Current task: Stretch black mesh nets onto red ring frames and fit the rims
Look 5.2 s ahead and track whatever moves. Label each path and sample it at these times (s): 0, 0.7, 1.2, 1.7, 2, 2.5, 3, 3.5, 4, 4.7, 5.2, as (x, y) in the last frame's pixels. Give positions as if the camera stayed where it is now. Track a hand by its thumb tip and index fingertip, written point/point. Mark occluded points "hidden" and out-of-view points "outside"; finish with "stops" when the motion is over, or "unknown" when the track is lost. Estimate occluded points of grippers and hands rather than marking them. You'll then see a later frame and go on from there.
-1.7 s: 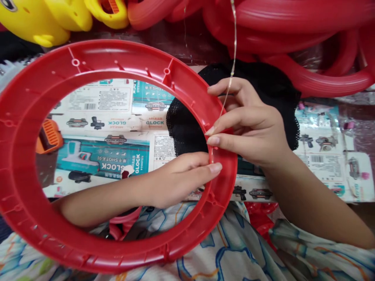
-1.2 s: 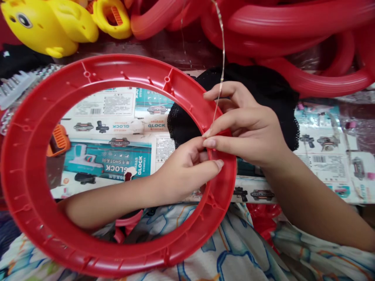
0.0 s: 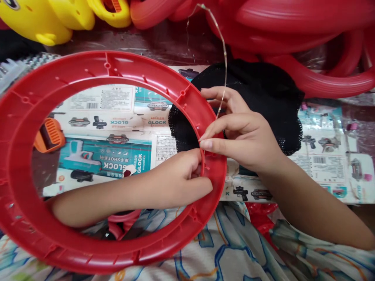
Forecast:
red plastic ring frame: (109, 162) (117, 159) (117, 162) (117, 164) (115, 165) (113, 163) (111, 159) (112, 159) (117, 156) (123, 159) (130, 162)
thin LED string-light wire: (226, 78) (226, 78) (223, 80) (253, 75) (250, 76) (244, 86) (254, 77) (253, 80) (249, 84) (242, 90) (223, 90)
left hand: (211, 181)/(212, 182) (222, 190)/(221, 186) (218, 158)/(214, 163) (224, 164)/(218, 166) (222, 168)/(217, 169) (220, 168)/(214, 169) (223, 169)/(215, 169) (220, 167)/(214, 172) (222, 172)/(218, 174) (221, 175)/(217, 180) (223, 168)/(213, 177)
right hand: (194, 148)/(199, 142) (199, 141)/(208, 138) (197, 137)/(208, 141) (210, 155)/(214, 154) (216, 157)/(216, 158) (215, 155)/(214, 158) (216, 151)/(213, 157) (213, 156)/(215, 156) (213, 153)/(214, 158) (215, 155)/(214, 162) (214, 153)/(216, 163)

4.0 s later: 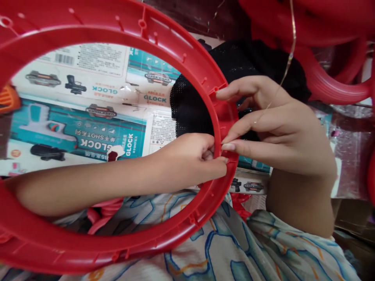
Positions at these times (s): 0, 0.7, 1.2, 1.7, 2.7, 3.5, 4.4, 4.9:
red plastic ring frame: (105, 131) (114, 136) (124, 141) (137, 141) (127, 140) (131, 138) (138, 134) (139, 139)
thin LED string-light wire: (289, 62) (275, 71) (249, 68) (253, 74) (253, 81) (243, 84) (240, 95) (229, 87)
left hand: (226, 163)/(221, 165) (225, 166)/(220, 171) (228, 159)/(216, 167) (232, 160)/(219, 168) (219, 163)/(213, 169) (221, 162)/(216, 172) (220, 159)/(213, 169) (215, 156)/(209, 166)
right hand: (225, 142)/(225, 148) (227, 144)/(223, 152) (224, 142)/(222, 153) (227, 141)/(224, 153) (230, 137)/(226, 156) (227, 138)/(226, 157) (230, 136)/(217, 155) (222, 138)/(217, 152)

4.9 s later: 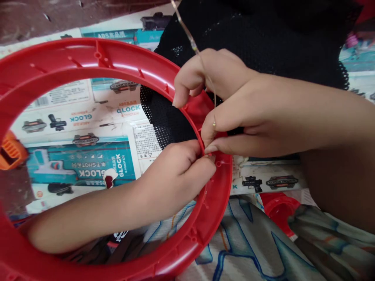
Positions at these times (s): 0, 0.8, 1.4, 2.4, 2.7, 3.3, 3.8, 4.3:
red plastic ring frame: (98, 165) (94, 172) (87, 178) (69, 172) (49, 174) (64, 191) (74, 183) (57, 182)
thin LED string-light wire: (199, 56) (179, 40) (189, 35) (180, 12) hidden (180, 22) (186, 31) hidden
left hand: (214, 155)/(209, 170) (226, 158)/(219, 174) (224, 165)/(222, 176) (239, 164)/(229, 184) (248, 172)/(236, 189) (232, 149)/(229, 151) (223, 154)/(229, 153) (229, 145)/(227, 141)
right hand: (206, 133)/(215, 150) (207, 139)/(207, 142) (195, 120)/(201, 120) (186, 111)/(199, 105) unknown

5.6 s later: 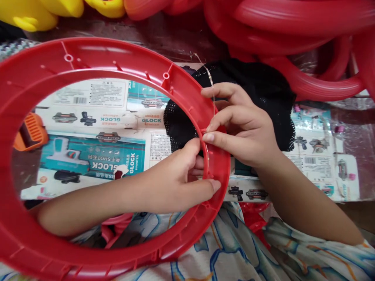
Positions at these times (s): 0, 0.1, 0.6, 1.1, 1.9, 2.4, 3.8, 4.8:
red plastic ring frame: (105, 159) (106, 158) (109, 158) (115, 147) (117, 141) (107, 133) (102, 136) (99, 144)
thin LED string-light wire: (214, 98) (215, 96) (215, 100) (213, 106) (202, 143) (218, 135) (222, 93) (229, 92)
left hand: (225, 180)/(220, 158) (226, 164)/(219, 157) (217, 157)/(213, 157) (219, 160)/(216, 152) (184, 231)/(211, 164) (187, 228)/(217, 144) (207, 189)/(215, 130) (203, 189)/(213, 139)
right hand: (200, 137)/(204, 134) (200, 135)/(204, 133) (199, 135)/(202, 134) (182, 140)/(191, 128) (197, 132)/(195, 122) (220, 111)/(225, 98) (207, 149)/(209, 154) (208, 155)/(208, 158)

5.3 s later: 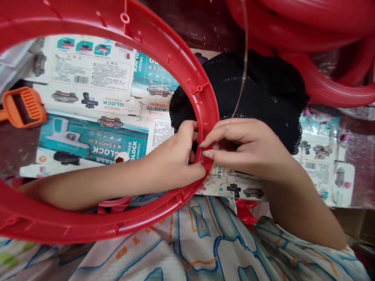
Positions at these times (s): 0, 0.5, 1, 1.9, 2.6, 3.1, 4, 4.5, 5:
red plastic ring frame: (94, 116) (98, 119) (100, 116) (98, 125) (93, 130) (97, 126) (94, 127) (112, 131) (121, 132)
thin LED string-light wire: (243, 82) (264, 94) (293, 98) (280, 181) (271, 159) (262, 140) (287, 189) (279, 188) (262, 196)
left hand: (208, 163)/(205, 135) (207, 172)/(207, 145) (218, 158)/(207, 146) (213, 160)/(206, 149) (210, 155)/(204, 149) (209, 160)/(204, 149) (206, 154)/(205, 144) (211, 160)/(208, 150) (212, 163)/(208, 152)
right hand: (209, 150)/(202, 152) (208, 131)/(209, 141) (207, 132)/(213, 142) (219, 150)/(217, 156) (215, 141)/(213, 152) (214, 142)/(212, 145) (214, 153)/(194, 148) (219, 151)/(199, 150) (222, 157)/(209, 161)

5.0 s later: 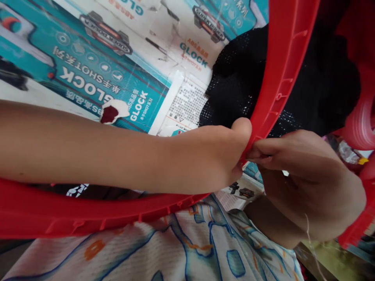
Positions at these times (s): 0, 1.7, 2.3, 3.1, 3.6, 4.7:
red plastic ring frame: (129, 70) (127, 80) (132, 60) (149, 78) hidden hidden
thin LED string-light wire: (308, 226) (310, 165) (332, 94) (368, 113) outside outside
left hand: (233, 161)/(236, 148) (234, 156)/(229, 143) (236, 163)/(236, 147) (239, 173)/(237, 153) (257, 178)/(248, 159) (247, 179)/(246, 157)

